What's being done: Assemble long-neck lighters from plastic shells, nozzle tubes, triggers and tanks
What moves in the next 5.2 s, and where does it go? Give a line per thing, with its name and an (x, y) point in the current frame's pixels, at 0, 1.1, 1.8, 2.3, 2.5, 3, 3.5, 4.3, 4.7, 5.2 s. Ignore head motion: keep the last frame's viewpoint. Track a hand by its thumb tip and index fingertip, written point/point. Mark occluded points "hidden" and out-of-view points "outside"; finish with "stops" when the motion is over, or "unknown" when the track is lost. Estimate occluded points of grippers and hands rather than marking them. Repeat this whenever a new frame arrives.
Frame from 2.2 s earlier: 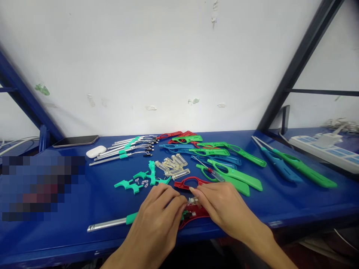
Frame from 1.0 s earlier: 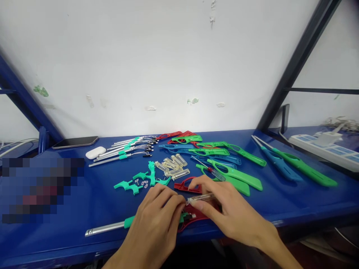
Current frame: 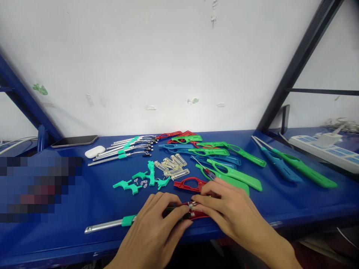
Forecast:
red lighter body with metal nozzle: (187, 213) (187, 212) (179, 215) (178, 215) (179, 217) (180, 215) (181, 215) (179, 211) (178, 212) (181, 214)
red plastic shell half: (192, 185) (197, 182) (185, 209) (185, 212) (186, 214) (187, 212) (186, 212) (188, 213) (183, 217) (184, 220)
left hand: (186, 216)/(192, 211) (177, 214)/(187, 203) (149, 213)/(161, 199) (147, 209)/(155, 215) (149, 211)/(158, 217) (149, 211)/(159, 217) (149, 210)/(159, 215) (144, 210)/(158, 208) (154, 211)/(163, 203) (148, 213)/(157, 211)
right hand: (197, 205)/(190, 204) (211, 184)/(205, 185) (199, 202)/(190, 196) (195, 222)/(183, 202) (195, 223)/(185, 205) (197, 218)/(184, 200) (197, 217)/(184, 200) (192, 215)/(183, 201) (190, 217)/(183, 211) (194, 222)/(187, 215)

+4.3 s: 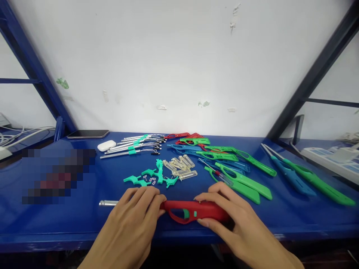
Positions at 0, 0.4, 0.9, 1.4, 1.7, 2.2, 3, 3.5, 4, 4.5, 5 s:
red lighter body with metal nozzle: (186, 211) (185, 212) (188, 214) (190, 219) (191, 222) (194, 218) (187, 214) (185, 211) (183, 210) (186, 209) (186, 209)
red plastic shell half: (199, 213) (195, 216) (197, 219) (198, 224) (201, 226) (203, 222) hidden hidden hidden hidden hidden
left hand: (155, 205)/(168, 205) (166, 207)/(174, 201) (162, 209)/(168, 208) (167, 213)/(174, 208) (157, 215)/(178, 213) (153, 216)/(178, 208) (167, 219)/(180, 208) (165, 217)/(175, 209) (161, 204)/(172, 197) (143, 171)/(144, 179) (142, 175)/(143, 181)
right hand: (200, 216)/(192, 202) (199, 218)/(192, 212) (203, 223)/(195, 216) (204, 230)/(195, 219) (204, 232)/(197, 220) (200, 224)/(209, 242) (204, 226)/(194, 214) (202, 221)/(192, 205) (205, 210)/(197, 202) (224, 175)/(221, 170) (220, 182)/(218, 176)

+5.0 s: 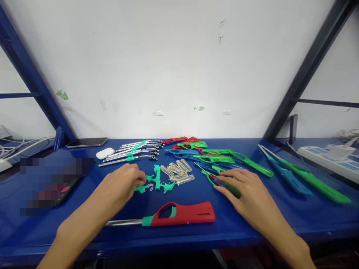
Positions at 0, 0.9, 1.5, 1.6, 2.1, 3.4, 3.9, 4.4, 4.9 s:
small screwdriver with clear red handle: (214, 178) (223, 173) (238, 185) (238, 186) (238, 188) (247, 194) (239, 188) (227, 189) (223, 189)
tiny screw: hidden hidden (195, 193) (196, 194) (198, 198) (204, 202) hidden hidden hidden
left hand: (140, 181)/(141, 187) (147, 175)/(147, 181) (190, 192)/(200, 195) (190, 193)/(200, 197) (193, 196)/(204, 200) (197, 200)/(212, 197) (206, 205)/(223, 190) (207, 206)/(214, 212) (207, 215)/(212, 212)
right hand: (217, 185)/(216, 179) (236, 178)/(232, 174) (252, 184)/(250, 174) (251, 184)/(248, 174) (251, 184)/(249, 170) (260, 191)/(268, 179) (242, 188)/(242, 175) (229, 185)/(220, 175) (220, 183)/(214, 172)

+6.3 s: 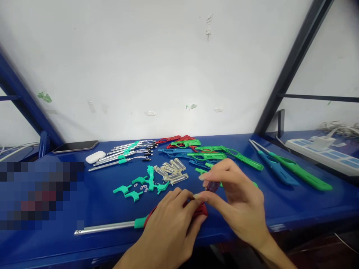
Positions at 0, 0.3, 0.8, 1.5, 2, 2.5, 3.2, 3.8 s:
right hand: (202, 191)/(202, 178) (212, 188)/(211, 181) (210, 181)/(199, 173) (207, 185)/(204, 174) (210, 183)/(200, 172) (209, 180)/(204, 172) (211, 179)/(206, 171) (206, 188)/(199, 182)

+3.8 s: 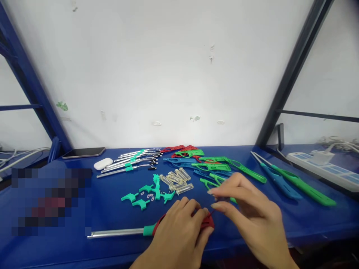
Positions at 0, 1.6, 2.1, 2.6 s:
red lighter body with metal nozzle: (179, 224) hidden hidden (225, 188)
small screwdriver with clear red handle: (219, 203) (209, 194) (203, 185) (203, 185)
right hand: (215, 196)/(210, 190) (211, 209)/(205, 205) unknown

